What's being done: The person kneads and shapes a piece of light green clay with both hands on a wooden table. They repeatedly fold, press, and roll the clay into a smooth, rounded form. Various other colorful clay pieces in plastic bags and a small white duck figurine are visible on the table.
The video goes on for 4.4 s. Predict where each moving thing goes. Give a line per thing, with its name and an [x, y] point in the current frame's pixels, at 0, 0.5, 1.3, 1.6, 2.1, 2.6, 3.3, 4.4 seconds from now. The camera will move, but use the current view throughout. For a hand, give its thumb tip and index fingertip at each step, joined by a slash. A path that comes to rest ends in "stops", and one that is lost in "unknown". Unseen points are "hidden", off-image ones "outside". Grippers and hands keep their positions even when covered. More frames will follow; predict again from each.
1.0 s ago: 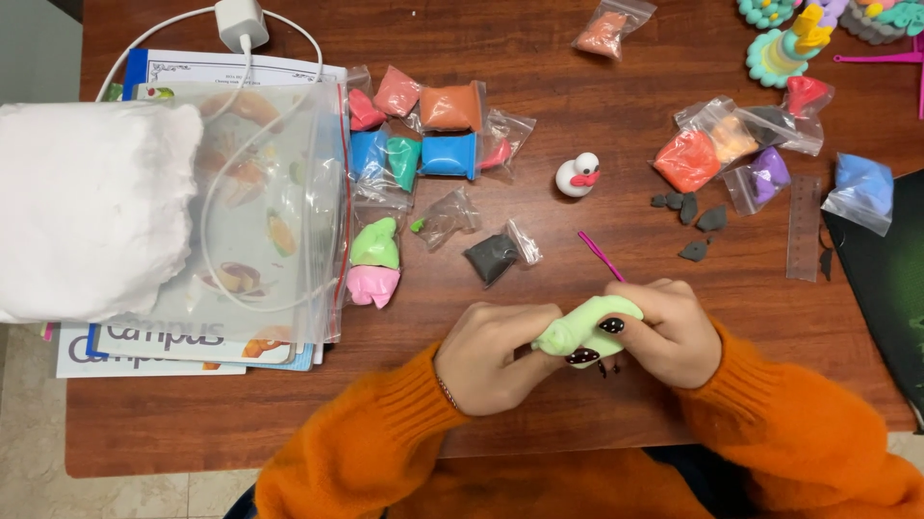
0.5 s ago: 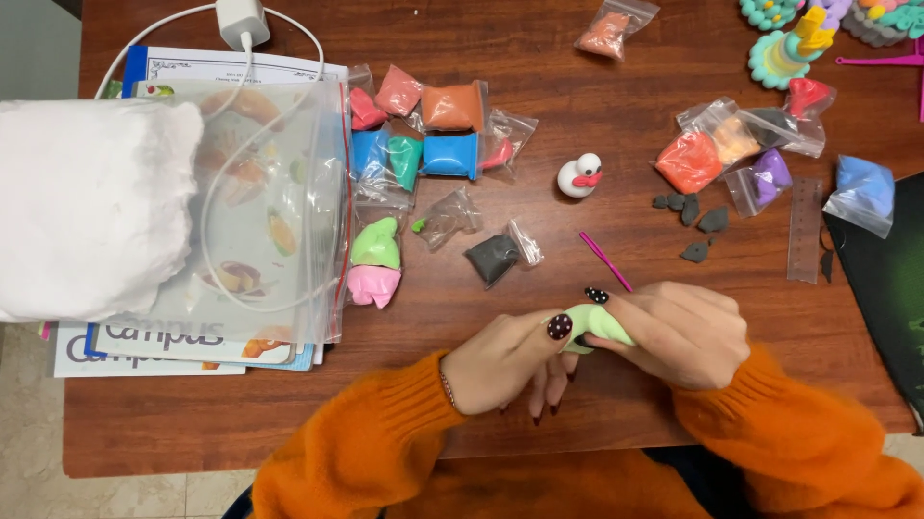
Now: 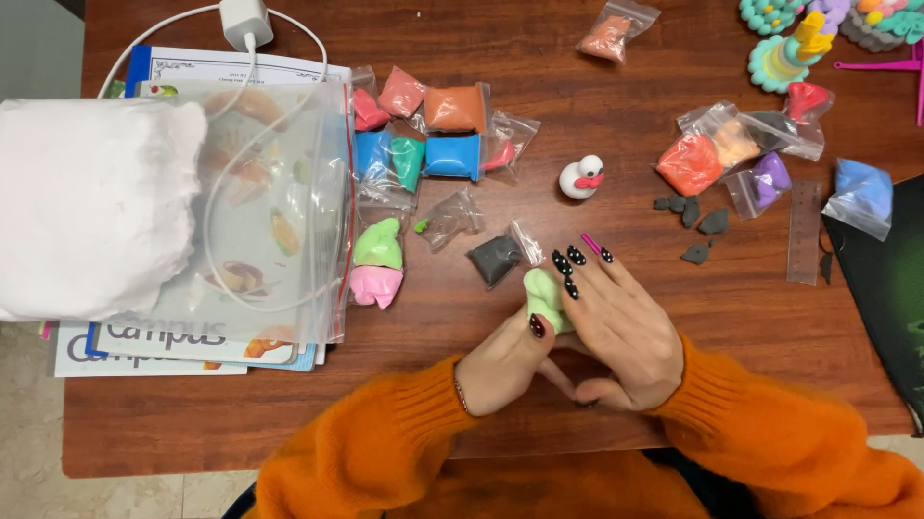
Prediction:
light green clay lump: [546, 300] [568, 306] [591, 312] [589, 308] [580, 304] [593, 311] [587, 312] [569, 313]
left hand: [554, 308]/[591, 274] [578, 323]/[595, 308] [617, 347]/[608, 265] [603, 340]/[593, 267] [584, 325]/[581, 275] [580, 321]/[596, 296] [576, 324]/[568, 278] [558, 289]/[546, 329]
right hand: [575, 402]/[560, 291] [593, 311]/[556, 267] [605, 294]/[600, 310] [607, 289]/[602, 311] [562, 352]/[594, 290] [578, 345]/[597, 299] [590, 322]/[605, 332] [580, 323]/[577, 323]

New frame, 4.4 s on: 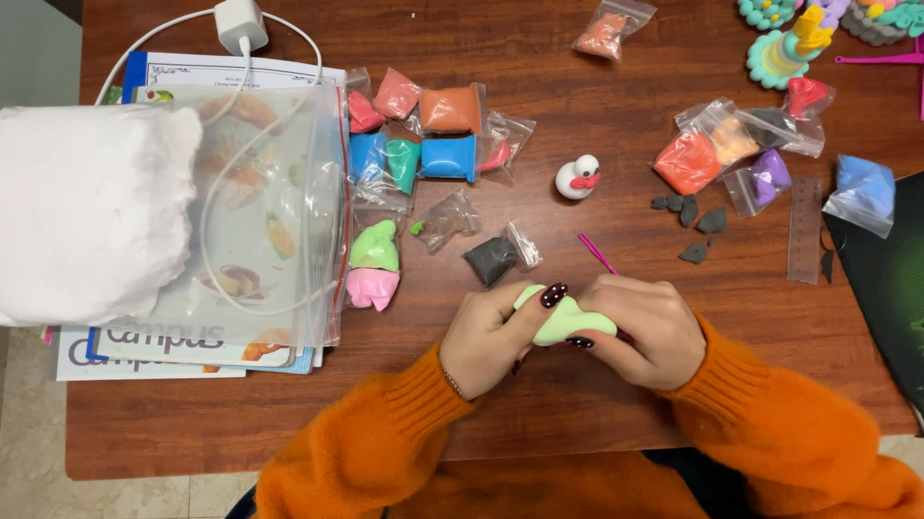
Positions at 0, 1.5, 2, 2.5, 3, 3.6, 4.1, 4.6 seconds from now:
light green clay lump: [564, 317] [582, 256] [562, 286] [511, 260] [512, 263] [475, 241] [491, 248] [520, 276]
bag of black clay: [500, 255] [469, 238] [439, 224] stops
thin pink stick tool: [601, 258] [601, 258] [601, 258] [601, 258] [572, 272] [498, 316] stops
pink plastic clay knife: [568, 337] [568, 337] [568, 337] [568, 337] [561, 338] [496, 338] stops
white duck figurine: [577, 177] [577, 177] [577, 177] [577, 177] [577, 177] [577, 177] [585, 179] [590, 192]
left hand: [553, 293]/[542, 334] [544, 279]/[534, 224] [576, 309]/[580, 252] [525, 265]/[538, 256] [525, 269]/[534, 250] [477, 243]/[490, 215] [496, 250]/[508, 223] [504, 258]/[532, 259]
right hand: [576, 328]/[573, 327] [627, 248]/[613, 275] [600, 263]/[582, 291] [598, 427]/[571, 353] [580, 382]/[576, 316] [578, 276]/[571, 250] [575, 198]/[585, 129] [581, 235]/[595, 192]

